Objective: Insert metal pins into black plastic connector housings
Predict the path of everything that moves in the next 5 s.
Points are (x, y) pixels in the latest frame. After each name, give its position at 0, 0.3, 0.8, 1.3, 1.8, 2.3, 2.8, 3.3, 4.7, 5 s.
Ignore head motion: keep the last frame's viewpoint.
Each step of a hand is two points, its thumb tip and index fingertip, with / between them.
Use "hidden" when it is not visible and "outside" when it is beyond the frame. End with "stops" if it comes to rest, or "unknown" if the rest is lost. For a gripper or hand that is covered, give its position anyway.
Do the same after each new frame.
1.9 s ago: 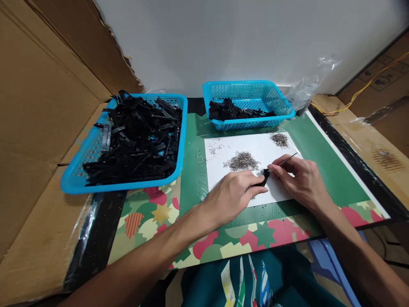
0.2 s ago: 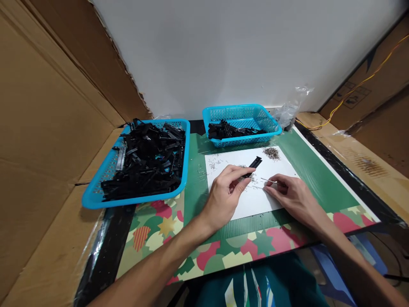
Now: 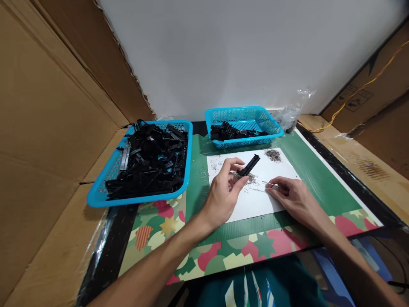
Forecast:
black plastic connector housing: (249, 166) (243, 165) (240, 152) (254, 126) hidden hidden hidden hidden hidden hidden
black plastic connector housing: hidden hidden hidden hidden hidden hidden (165, 119) (267, 177) (264, 178) (271, 183)
thin metal pick tool: (270, 184) (271, 189) (279, 173) (273, 183) (274, 192) (274, 191) (275, 187) (283, 170) (283, 188) (298, 188)
left hand: (247, 177)/(245, 165) (242, 174)/(241, 162) (241, 161)/(242, 149) (256, 126)/(248, 130) (220, 119)/(220, 124) (168, 133)/(166, 128) (172, 122)/(170, 120) (272, 174)/(269, 175) (271, 184)/(269, 190) (277, 194)/(270, 175)
right hand: (266, 187)/(267, 190) (268, 191)/(266, 195) (285, 182)/(281, 189) (278, 184)/(275, 191) (279, 191)/(273, 196) (277, 192)/(271, 195) (278, 191)/(272, 189) (285, 175)/(278, 170) (276, 187)/(272, 193) (284, 183)/(283, 193)

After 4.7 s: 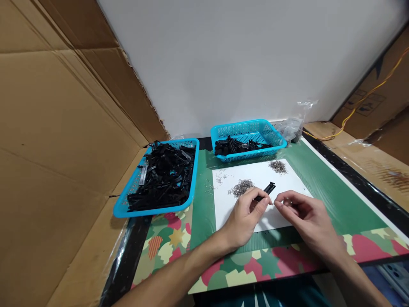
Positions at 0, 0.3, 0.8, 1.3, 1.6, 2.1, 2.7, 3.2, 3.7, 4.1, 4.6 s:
black plastic connector housing: (265, 192) (274, 197) (274, 202) (273, 203) (276, 205) (275, 208) (275, 201) (275, 202) (275, 204) (272, 209) (270, 211)
thin metal pick tool: (285, 203) (301, 203) (297, 232) (297, 236) (296, 237) (298, 216) hidden hidden (296, 188) (285, 190) (282, 196)
left hand: (271, 199)/(272, 204) (279, 209)/(273, 188) (286, 220)/(276, 200) (284, 223)/(274, 200) (282, 224)/(275, 202) (276, 215)/(285, 214) (270, 207)/(272, 201) (268, 207)/(271, 202) (271, 211)/(274, 205) (274, 214)/(274, 211) (272, 214)/(272, 215)
right hand: (276, 202)/(275, 207) (285, 198)/(287, 207) (287, 215)/(280, 221) (286, 216)/(279, 224) (285, 217)/(279, 224) (286, 208)/(279, 210) (300, 185)/(289, 182) (299, 184)/(299, 192) (286, 196)/(285, 200) (276, 203)/(278, 209) (276, 206)/(275, 211)

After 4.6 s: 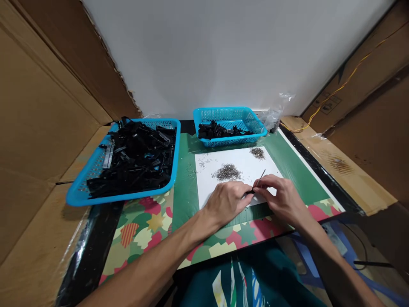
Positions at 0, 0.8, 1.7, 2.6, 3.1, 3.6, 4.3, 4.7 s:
black plastic connector housing: (249, 192) (241, 167) (243, 171) (246, 171) (248, 172) (247, 172) (232, 160) (235, 163)
thin metal pick tool: (261, 177) (259, 175) (258, 176) (266, 171) (264, 175) (266, 182) (267, 154) (270, 160)
left hand: (251, 194)/(250, 195) (239, 167)/(235, 165) (245, 173)/(243, 173) (253, 181)/(251, 183) (254, 182)/(252, 186) (250, 178)/(252, 184) (236, 167)/(241, 170) (238, 170)/(243, 173)
right hand: (255, 186)/(254, 191) (251, 178)/(252, 180) (255, 182)/(252, 185) (254, 177)/(254, 182) (254, 182)/(254, 186) (256, 182)/(255, 186) (265, 163)/(259, 166) (263, 162)/(261, 163)

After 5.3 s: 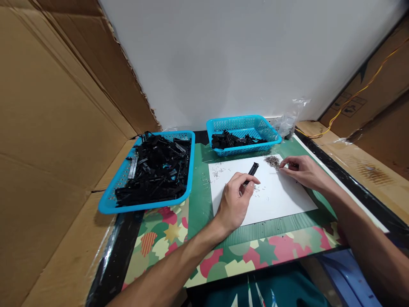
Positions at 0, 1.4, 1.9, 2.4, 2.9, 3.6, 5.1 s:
black plastic connector housing: (251, 174) (256, 177) (266, 181) (265, 179) (264, 178) (251, 171) (263, 182)
thin metal pick tool: (288, 165) (292, 174) (287, 188) hidden hidden (281, 183) (279, 192)
left hand: (254, 182)/(260, 185) (259, 185)/(265, 189) (274, 192)/(277, 194) (273, 193)/(272, 195) (271, 194)/(267, 198) (260, 182)/(257, 188) (268, 189)/(266, 199)
right hand: (278, 168)/(280, 171) (286, 175)/(286, 178) (277, 187)/(278, 193) (273, 192)/(267, 192) (273, 189)/(267, 184) (274, 185)/(273, 186) (268, 192)/(267, 196)

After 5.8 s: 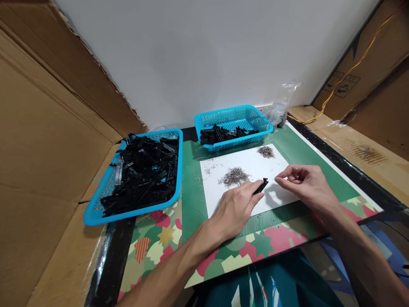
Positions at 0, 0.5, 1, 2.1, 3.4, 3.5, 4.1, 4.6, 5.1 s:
black plastic connector housing: (261, 186) (261, 188) (262, 188) (262, 190) (256, 179) (258, 179) (234, 116) hidden hidden
thin metal pick tool: (288, 177) (280, 177) (281, 179) (286, 171) (295, 175) (291, 175) hidden hidden hidden
left hand: (264, 194)/(267, 180) (265, 197)/(269, 188) (266, 197)/(269, 188) (267, 201)/(269, 189) (260, 187)/(261, 174) (259, 189)/(262, 174) (239, 118)/(237, 120) (238, 117)/(231, 128) (227, 116)/(223, 124)
right hand: (273, 178)/(277, 183) (268, 182)/(271, 187) (268, 182)/(269, 187) (274, 178)/(275, 179) (288, 164)/(290, 171) (284, 167)/(285, 174) (291, 172)/(286, 181) (289, 174)/(284, 182) (278, 165)/(277, 171)

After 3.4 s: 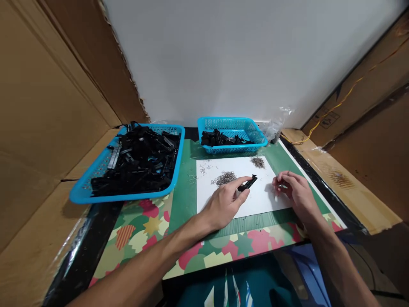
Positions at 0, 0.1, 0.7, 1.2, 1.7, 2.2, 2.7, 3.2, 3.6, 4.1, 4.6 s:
black plastic connector housing: (247, 183) (250, 184) (237, 125) hidden hidden hidden hidden hidden hidden hidden hidden
black plastic connector housing: hidden hidden hidden hidden hidden hidden hidden (165, 143) (215, 152) (247, 180) (248, 177)
thin metal pick tool: (281, 185) (278, 185) hidden hidden hidden hidden hidden hidden hidden (268, 177) (272, 172)
left hand: (250, 191)/(252, 181) (250, 192)/(254, 180) (241, 127)/(239, 129) (239, 127)/(231, 136) (230, 124)/(225, 131) (159, 140)/(160, 144) (169, 149)/(169, 153) (171, 130)/(163, 136) (226, 139)/(222, 143) (253, 184)/(257, 171) (256, 184)/(253, 172)
right hand: (277, 175)/(277, 182) (273, 177)/(273, 183) (278, 182)/(273, 191) (276, 184)/(271, 192) (267, 176)/(266, 181) (260, 181)/(261, 188) (264, 179)/(261, 186) (261, 181)/(259, 185) (261, 177)/(260, 183) stops

